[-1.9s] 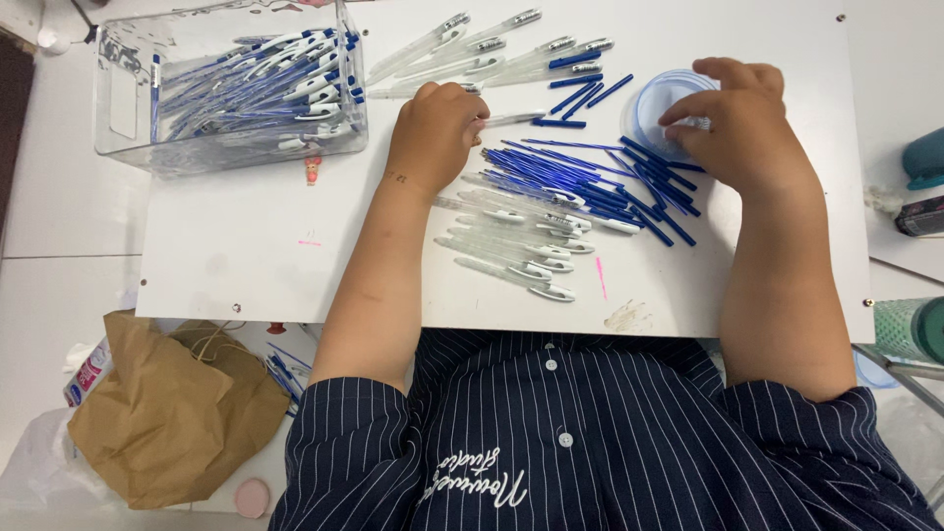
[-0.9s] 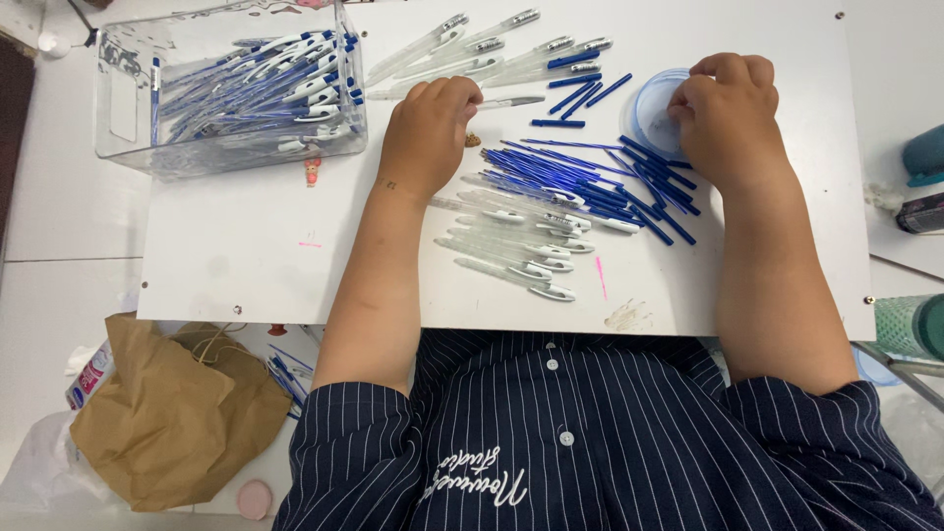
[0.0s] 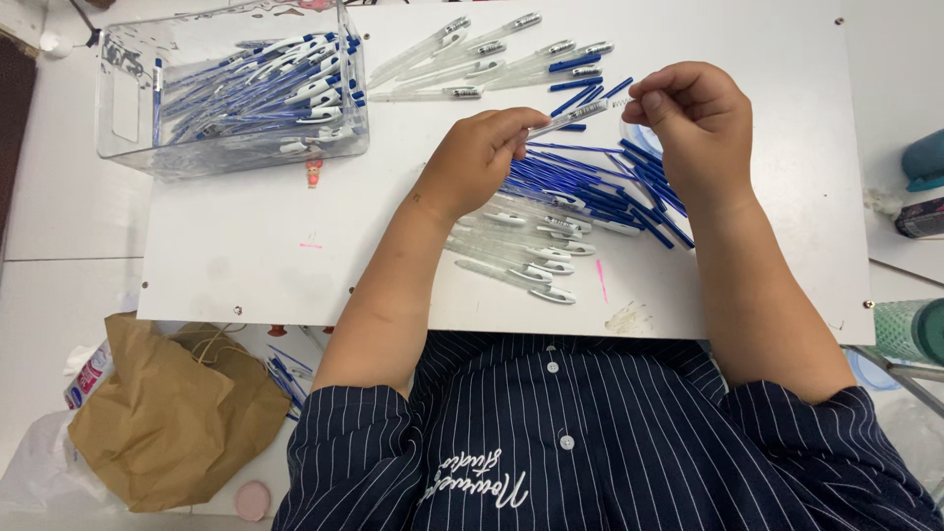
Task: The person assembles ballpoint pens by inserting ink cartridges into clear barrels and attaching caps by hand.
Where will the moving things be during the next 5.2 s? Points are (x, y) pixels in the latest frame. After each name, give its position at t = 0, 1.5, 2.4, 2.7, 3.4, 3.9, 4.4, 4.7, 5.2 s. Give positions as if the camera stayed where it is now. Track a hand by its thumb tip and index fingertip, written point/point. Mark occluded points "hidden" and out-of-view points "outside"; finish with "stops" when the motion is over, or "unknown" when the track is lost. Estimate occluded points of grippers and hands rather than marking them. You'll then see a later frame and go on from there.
clear pen barrel with white clip: (552, 125) (519, 93) (516, 99) (516, 109) (495, 63) (521, 102) (524, 111) (530, 123) (542, 125)
thin blue ink cartridge: (575, 148) (576, 155) (618, 97) (612, 108) hidden hidden hidden hidden hidden
dark blue pen plunger cap: (562, 127) (562, 127) (562, 127) (562, 127) (562, 127) (572, 141) (604, 105) (605, 116) (599, 120)
left hand: (500, 145)/(545, 125) (491, 111)/(506, 99) (468, 126)/(507, 104) (477, 121)/(510, 109) (472, 96)/(484, 85) (494, 116)/(510, 108) (496, 121)/(519, 108) (487, 134)/(520, 124) (498, 135)/(526, 125)
right hand: (648, 94)/(643, 91) (577, 151)/(586, 150) (657, 98)/(643, 103) (646, 99)/(634, 109) (598, 125)/(591, 97) (586, 139)/(586, 137) (628, 109)/(621, 108) (632, 109)/(618, 118) (622, 111)/(616, 120)

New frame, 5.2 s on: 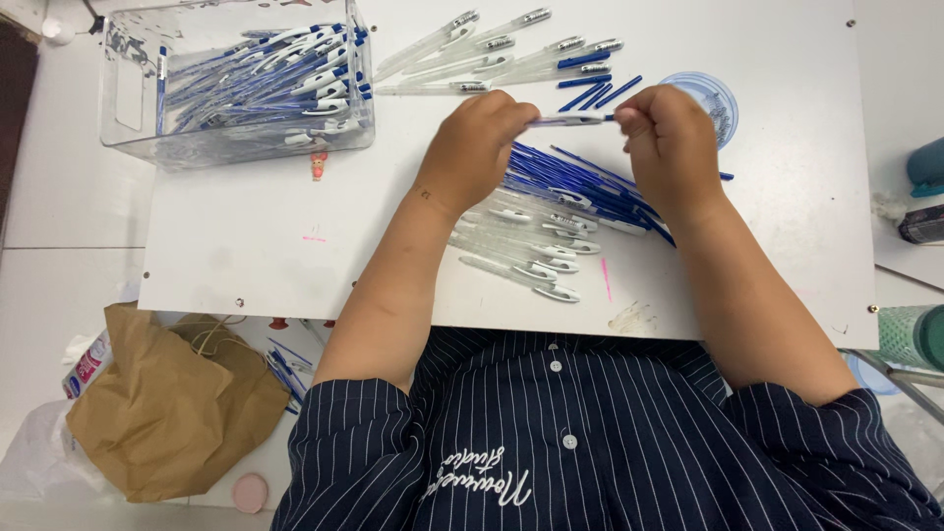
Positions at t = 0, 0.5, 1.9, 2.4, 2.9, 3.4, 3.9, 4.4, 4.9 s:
clear pen barrel with white clip: (432, 87) (432, 87) (432, 87) (436, 88) (443, 112) (508, 121) (535, 145) (499, 112) (502, 122)
small metal spring: hidden hidden hidden hidden (677, 124) (619, 122) (589, 141) hidden hidden
left hand: (504, 132)/(533, 122) (516, 127)/(539, 123) (269, 73)/(264, 43) (441, 113)/(476, 78) (463, 120)/(474, 110) (531, 134)/(540, 118) (559, 156)/(571, 138) (517, 112)/(522, 97) (521, 126)/(535, 108)
right hand: (630, 110)/(624, 118) (633, 111)/(624, 116) (715, 71)/(715, 64) (723, 93)/(715, 89) (691, 119)/(691, 121) (635, 123)/(628, 123) (600, 141)/(597, 143) (598, 161)/(603, 158) (607, 143)/(611, 141)

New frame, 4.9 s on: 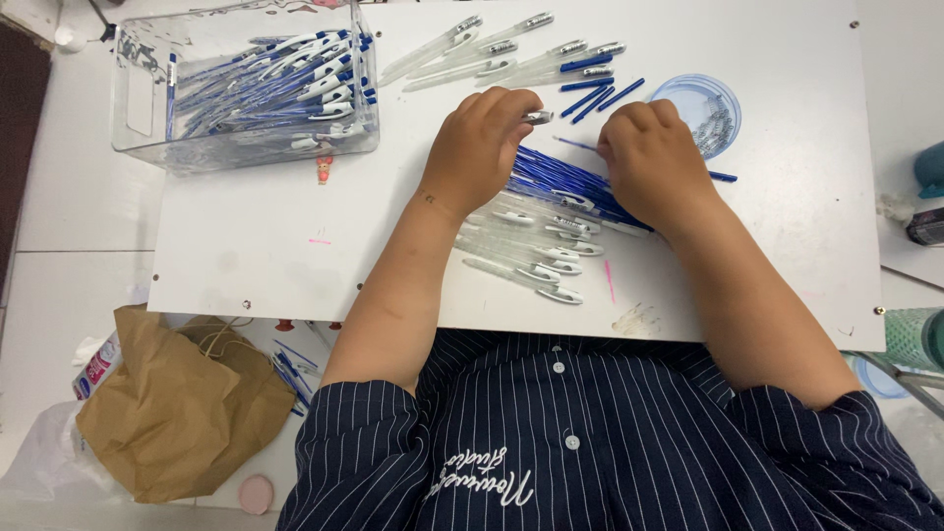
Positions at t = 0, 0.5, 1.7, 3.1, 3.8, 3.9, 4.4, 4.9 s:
clear pen barrel with white clip: (501, 124) (506, 126) (501, 109) (545, 140) (555, 161) (559, 166) (548, 146) (553, 143)
dark blue pen plunger cap: hidden hidden (652, 152) (605, 134) (613, 135) (614, 135) (619, 135) (605, 133)
left hand: (522, 128)/(536, 111) (524, 136)/(540, 120) (505, 115)/(513, 90) (546, 146)/(557, 132) (563, 171)/(572, 160) (565, 173)/(574, 166) (547, 154)/(555, 138) (554, 153)/(560, 135)
right hand: (609, 145)/(612, 143) (614, 138)/(610, 140) (641, 147)/(642, 141) (615, 138)/(608, 136) (604, 146)/(599, 122) (609, 135)/(606, 115) (629, 117)/(630, 137) (619, 137)/(609, 142)

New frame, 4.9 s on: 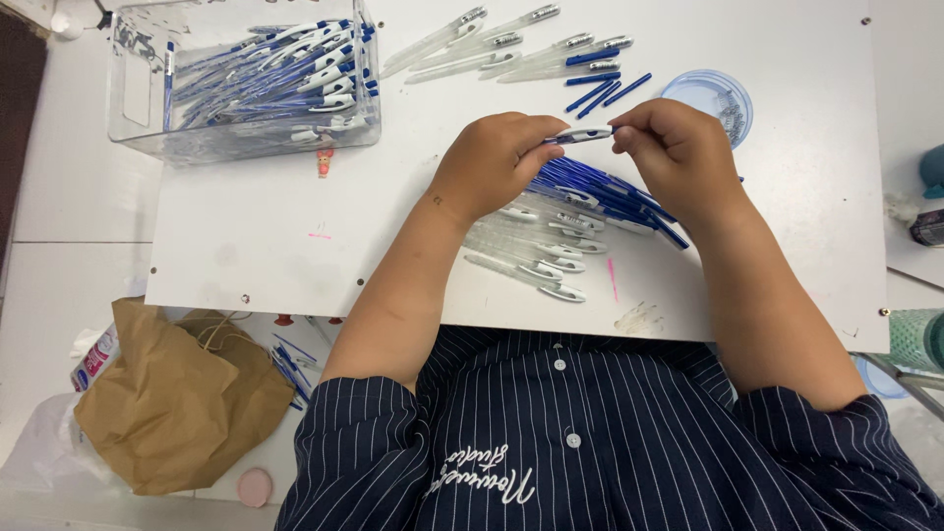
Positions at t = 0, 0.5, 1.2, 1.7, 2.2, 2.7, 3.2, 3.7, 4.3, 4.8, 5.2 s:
clear pen barrel with white clip: (462, 66) (462, 66) (462, 66) (465, 68) (461, 91) (480, 88) (543, 117) (561, 142) (502, 78) (514, 99) (515, 104)
thin blue ink cartridge: hidden hidden hidden hidden hidden hidden hidden hidden (582, 166) (620, 104) (616, 99)
small metal spring: hidden hidden hidden hidden hidden (678, 113) (625, 117) (614, 139) hidden hidden hidden
left hand: (558, 149)/(565, 131) (559, 144)/(575, 107) (270, 99)/(293, 62) (470, 95)/(496, 52) (458, 97)/(470, 92) (475, 91)/(484, 93) (526, 123)/(548, 117) (552, 145)/(569, 145) (505, 89)/(508, 79) (512, 107)/(520, 91) (512, 109)/(521, 98)
right hand: (624, 133)/(614, 138) (629, 118)/(613, 108) (741, 74)/(717, 74) (723, 83)/(720, 80) (712, 96)/(722, 80) (690, 108)/(694, 104) (647, 118)/(632, 117) (617, 132)/(620, 123) (582, 164)/(578, 163) (654, 111)/(647, 121) (668, 104)/(656, 110)

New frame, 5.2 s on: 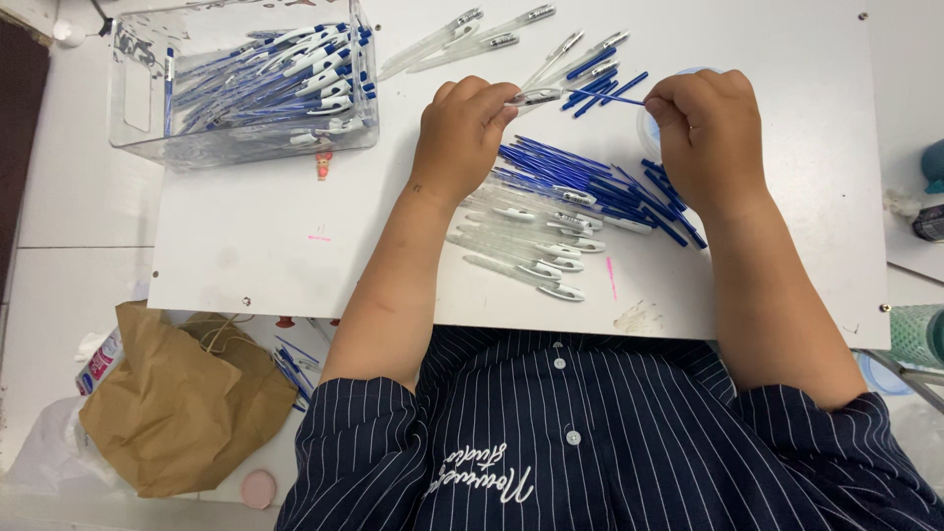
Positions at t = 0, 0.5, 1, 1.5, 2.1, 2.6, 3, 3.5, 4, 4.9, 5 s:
clear pen barrel with white clip: (510, 103) (546, 139) (459, 54) (470, 62) (525, 101) (551, 134) (554, 148) (560, 146) (549, 130) stops
thin blue ink cartridge: (612, 97) (569, 139) hidden hidden hidden hidden hidden hidden hidden hidden hidden
dark blue pen plunger cap: hidden hidden hidden (656, 171) (623, 141) (613, 129) (613, 115) (612, 97) (627, 113) (607, 131) (607, 131)
left hand: (508, 109)/(517, 98) (550, 143)/(560, 135) (464, 71)/(464, 59) (473, 75)/(477, 67) (521, 115)/(521, 100) (551, 142)/(561, 127) (555, 155)/(571, 144) (560, 153)/(568, 146) (545, 137)/(555, 132) (545, 145)/(555, 131) (550, 144)/(555, 128)
right hand: (664, 102)/(652, 107) (589, 145)/(590, 117) (621, 133)/(620, 131) (648, 158)/(653, 161) (627, 143)/(625, 137) (624, 129)/(616, 129) (613, 139)/(600, 129) (629, 127)/(618, 95) (649, 114)/(639, 115) (618, 135)/(610, 133) (618, 135)/(608, 132)

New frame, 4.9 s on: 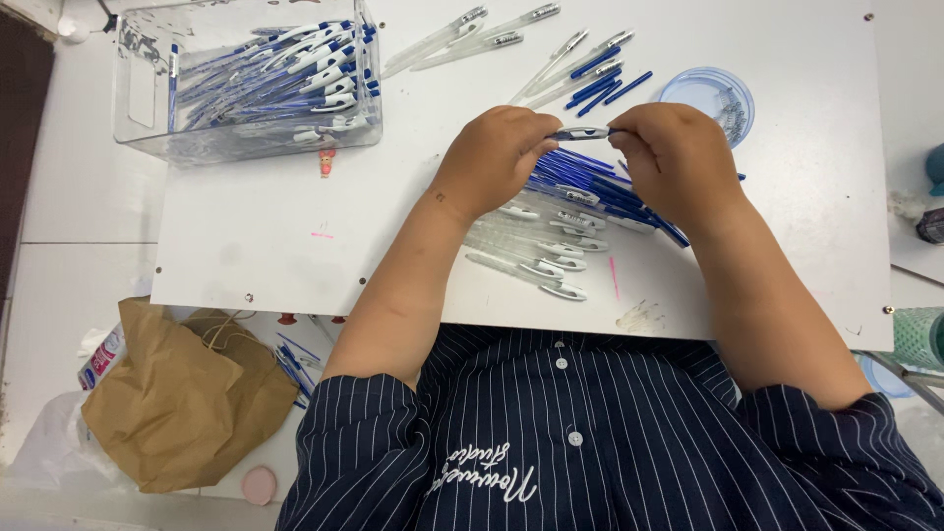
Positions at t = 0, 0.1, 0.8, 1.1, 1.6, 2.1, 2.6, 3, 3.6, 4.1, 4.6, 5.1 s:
clear pen barrel with white clip: (555, 136) (556, 135) (569, 139) (574, 142) (516, 80) hidden hidden hidden hidden hidden hidden hidden
clear pen barrel with white clip: (549, 68) (549, 68) (549, 68) (549, 68) (549, 68) (549, 68) (549, 68) (538, 79) (503, 94) (561, 102) (563, 107) (566, 122)
small metal spring: hidden hidden hidden hidden hidden hidden hidden hidden (672, 115) (633, 107) (622, 114) (620, 124)
left hand: (549, 146)/(559, 132) (554, 145)/(559, 129) (566, 150)/(573, 133) (573, 152)/(578, 136) (507, 85)/(517, 78) (271, 79)/(263, 34) (433, 54)/(451, 37) (494, 117)/(519, 106) (488, 106)/(481, 114) (523, 108)/(529, 106) (526, 112)/(534, 109) (534, 124)/(548, 120)
right hand: (622, 136)/(614, 135) (622, 137)/(612, 133) (633, 114)/(620, 168) (636, 105)/(627, 172) (698, 73)/(640, 109) (727, 62)/(730, 112) (718, 71)/(710, 81) (691, 103)/(695, 96) (682, 114)/(690, 113) (652, 112)/(649, 110) (642, 119)/(637, 121) (629, 124)/(626, 115)

